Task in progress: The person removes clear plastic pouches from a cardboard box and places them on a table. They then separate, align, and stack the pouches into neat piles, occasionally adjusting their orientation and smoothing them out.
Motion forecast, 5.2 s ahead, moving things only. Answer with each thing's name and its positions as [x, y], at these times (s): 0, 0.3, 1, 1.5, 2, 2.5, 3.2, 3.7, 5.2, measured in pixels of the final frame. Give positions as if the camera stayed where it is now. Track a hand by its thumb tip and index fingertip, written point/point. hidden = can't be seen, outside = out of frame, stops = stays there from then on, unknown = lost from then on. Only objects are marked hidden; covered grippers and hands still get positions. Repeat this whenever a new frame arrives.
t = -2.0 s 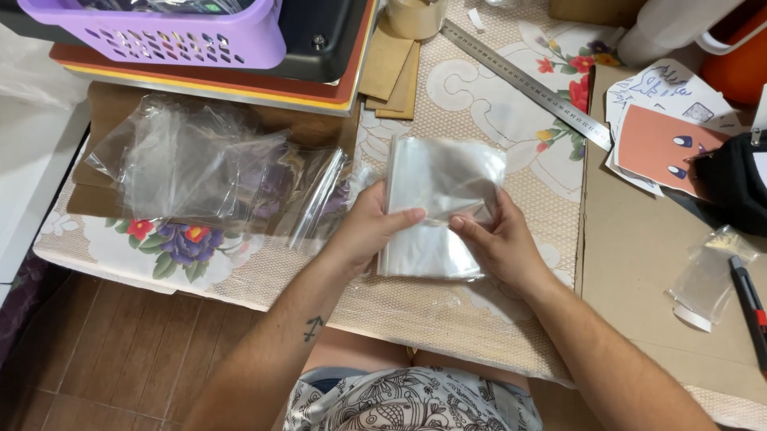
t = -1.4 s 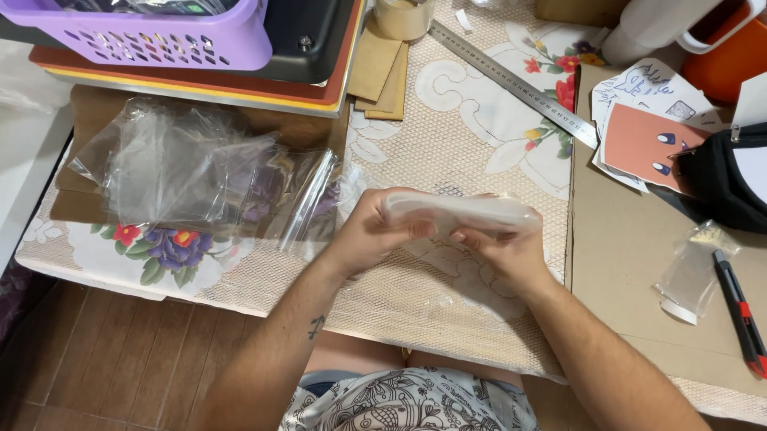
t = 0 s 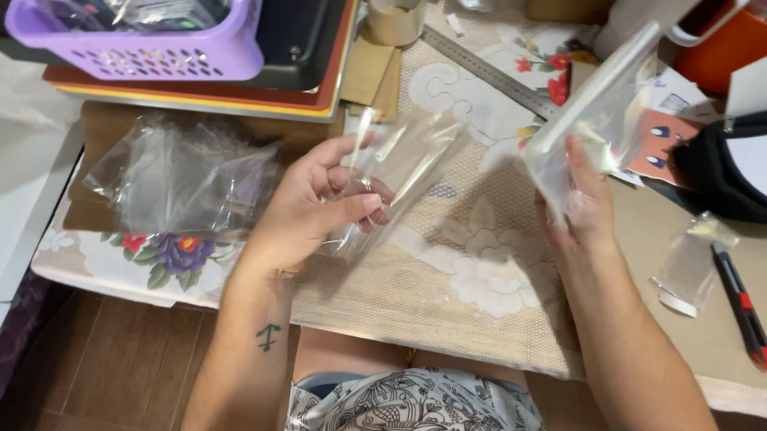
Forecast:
stack of clear plastic pouches: [593, 126] [626, 112] [459, 199] [447, 213] [436, 209] [439, 203] [459, 201] [474, 184] [557, 127]
clear plastic pouch: [393, 182] [402, 194] [376, 192] [434, 212] hidden hidden hidden hidden hidden
clear plastic pouch: hidden [484, 227] [468, 290] [468, 290] [468, 290] [468, 290] [468, 290] [468, 290] [437, 228]
left hand: [381, 205]/[383, 139] [387, 197]/[372, 164] [347, 184]/[336, 155] [448, 209]/[457, 199] [405, 185]/[396, 168] [423, 196]/[409, 176] [437, 196]/[444, 185] [452, 180]/[439, 159] [358, 186]/[359, 202]
right hand: [578, 140]/[561, 135] [600, 132]/[594, 138] [458, 208]/[458, 199] [441, 213]/[435, 209] [443, 209]/[434, 201] [473, 190]/[446, 201] [451, 209]/[496, 156] [461, 181]/[474, 179] [554, 130]/[553, 131]

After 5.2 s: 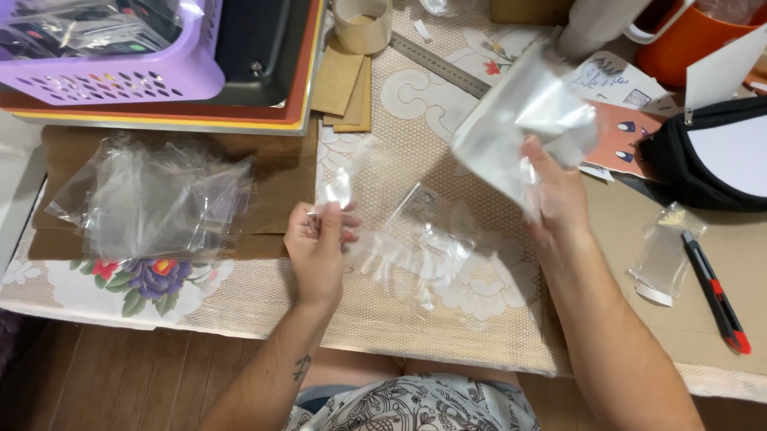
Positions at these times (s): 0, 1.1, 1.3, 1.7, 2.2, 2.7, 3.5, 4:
stack of clear plastic pouches: [527, 129] [421, 214] [418, 216] [451, 189] [455, 191] [457, 189] [463, 172] [447, 170]
clear plastic pouch: [413, 237] [400, 252] [401, 241] hidden hidden hidden hidden hidden
left hand: [334, 199]/[336, 215] [383, 202]/[358, 167] [392, 198]/[373, 178] [417, 169]/[407, 168] [439, 183]/[429, 157] [415, 192]/[405, 128] [421, 185]/[434, 183] [415, 183]/[426, 187]
right hand: [524, 133]/[524, 133] [428, 210]/[418, 200] [420, 211]/[411, 202] [449, 200]/[452, 181] [433, 215]/[493, 132] [455, 188]/[452, 186] [441, 193]/[448, 181] [441, 190]/[448, 183]

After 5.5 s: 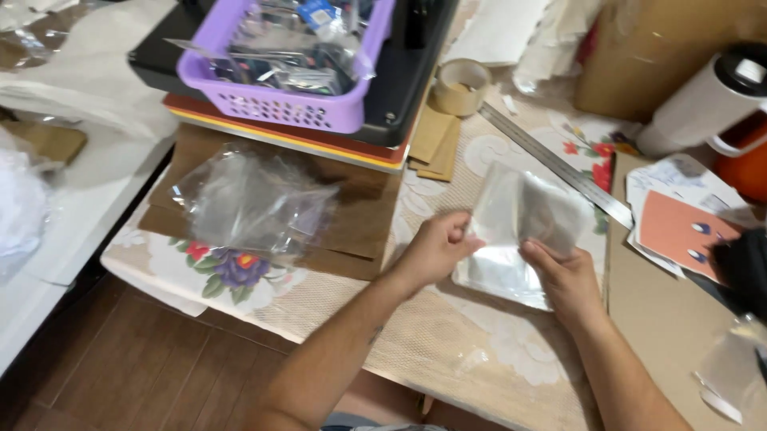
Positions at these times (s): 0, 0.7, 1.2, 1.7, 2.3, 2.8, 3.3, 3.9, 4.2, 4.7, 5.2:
stack of clear plastic pouches: [523, 235] [535, 230] [533, 229] [576, 205] [585, 206] [479, 276] [466, 290] [469, 286] [471, 269] [515, 261] [521, 256]
clear plastic pouch: hidden [226, 193] [228, 201] [405, 244] [473, 263] [405, 265] [394, 271] [463, 277] hidden hidden hidden
left hand: [486, 244]/[485, 224] [205, 190]/[215, 192] [188, 195]/[191, 193] [370, 232]/[358, 221] [420, 223]/[397, 225] [358, 270]/[353, 231] [359, 285]/[328, 246] [466, 303]/[446, 264] [440, 249]/[424, 214] [497, 259]/[484, 238] [486, 265]/[487, 249]
right hand: [523, 247]/[529, 238] [537, 241]/[541, 235] [537, 241]/[540, 234] [583, 220]/[579, 214] [590, 223]/[589, 217] [479, 277]/[478, 282] [482, 289]/[470, 293] [490, 282]/[473, 289] [492, 275]/[476, 278] [509, 264]/[505, 262] [501, 277]/[516, 259]

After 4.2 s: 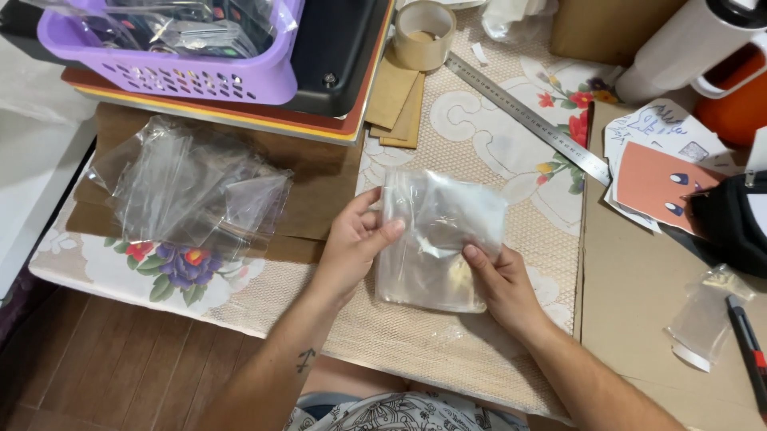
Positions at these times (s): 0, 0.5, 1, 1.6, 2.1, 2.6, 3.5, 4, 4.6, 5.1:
stack of clear plastic pouches: [440, 242] [484, 231] [492, 223] [504, 206] [513, 199] [609, 165] [622, 155] [546, 182] [558, 187] [564, 181]
clear plastic pouch: hidden hidden hidden [170, 176] [117, 203] [473, 254] [467, 204] [472, 204] [464, 208] [467, 213]
left hand: [404, 224]/[386, 186] [464, 231]/[449, 209] [455, 236]/[455, 219] [175, 201]/[168, 192] [102, 208]/[113, 194] [440, 236]/[415, 196] [433, 168]/[425, 168] [483, 260]/[483, 190] [447, 168]/[444, 157] [446, 177]/[455, 160]
right hand: [461, 247]/[445, 250] [478, 234]/[475, 232] [472, 246]/[488, 225] [502, 210]/[505, 217] [519, 205]/[510, 207] [606, 171]/[578, 163] [615, 168]/[579, 145] [547, 189]/[536, 166] [565, 190]/[564, 175] [564, 191]/[549, 178]

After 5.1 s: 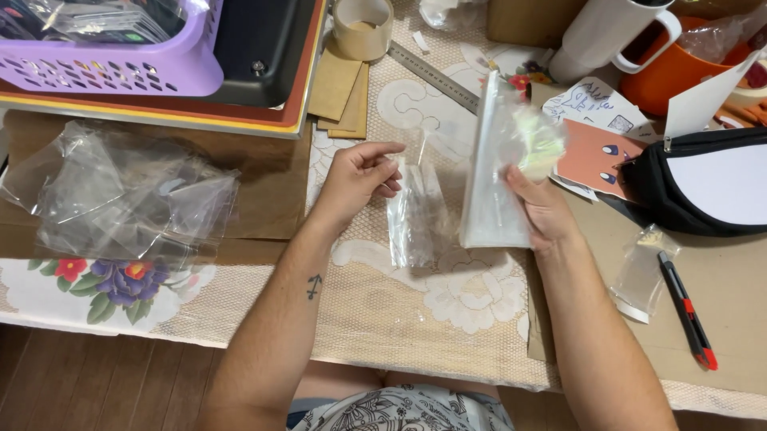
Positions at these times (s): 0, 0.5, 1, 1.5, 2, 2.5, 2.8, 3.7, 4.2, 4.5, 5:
stack of clear plastic pouches: [509, 162] [492, 187] [490, 216] [517, 179] [466, 225] [433, 270] [439, 271] [428, 231] [424, 241] [422, 243] [452, 205]
clear plastic pouch: [419, 201] [416, 197] [415, 198] [418, 197] [412, 207] [415, 203] [417, 205] [425, 240] [426, 235] [427, 230] [440, 204]
left hand: [394, 166]/[402, 149] [376, 141]/[374, 146] [381, 149]/[369, 113] [374, 142]/[366, 125] [367, 148]/[364, 159] [386, 156]/[383, 151] [381, 194]/[390, 176] [389, 166]/[389, 166] [387, 161]/[384, 157] [389, 158]/[386, 152] [414, 179]/[379, 110]
right hand: [510, 172]/[495, 161] [496, 183]/[495, 179] [499, 204]/[494, 187] [514, 179]/[511, 156] [474, 217]/[464, 208] [435, 251]/[423, 245] [440, 253]/[427, 249] [436, 221]/[432, 220] [427, 232]/[424, 225] [432, 238]/[430, 232] [458, 205]/[456, 205]

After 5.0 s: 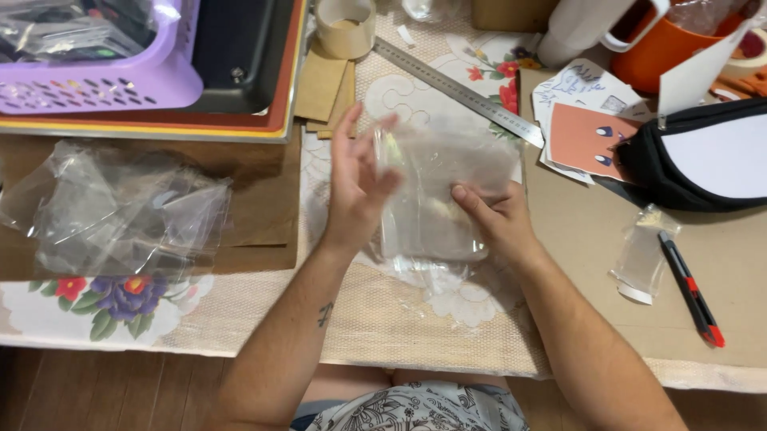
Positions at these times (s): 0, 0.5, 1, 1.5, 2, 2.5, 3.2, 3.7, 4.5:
stack of clear plastic pouches: [443, 198] [454, 179] [407, 154] [430, 170] [444, 189] [432, 187] [537, 110] [525, 114] [462, 134]
clear plastic pouch: [429, 261] [429, 261] [429, 261] [429, 261] [429, 261] [429, 261] [446, 240] [435, 231] [431, 220]
left hand: [399, 174]/[362, 107] [449, 199]/[441, 188] [409, 170]/[403, 163] [387, 159]/[386, 157] [419, 181]/[417, 173] [412, 180]/[414, 165] [419, 211]/[406, 164] [401, 200]/[395, 198] [392, 142]/[386, 143]
right hand: [449, 197]/[448, 198] [431, 203]/[450, 177] [446, 188]/[460, 189] [476, 161]/[461, 171] [464, 189]/[459, 172] [459, 181]/[453, 179] [543, 140]/[542, 133] [536, 136]/[535, 132] [479, 159]/[468, 163]

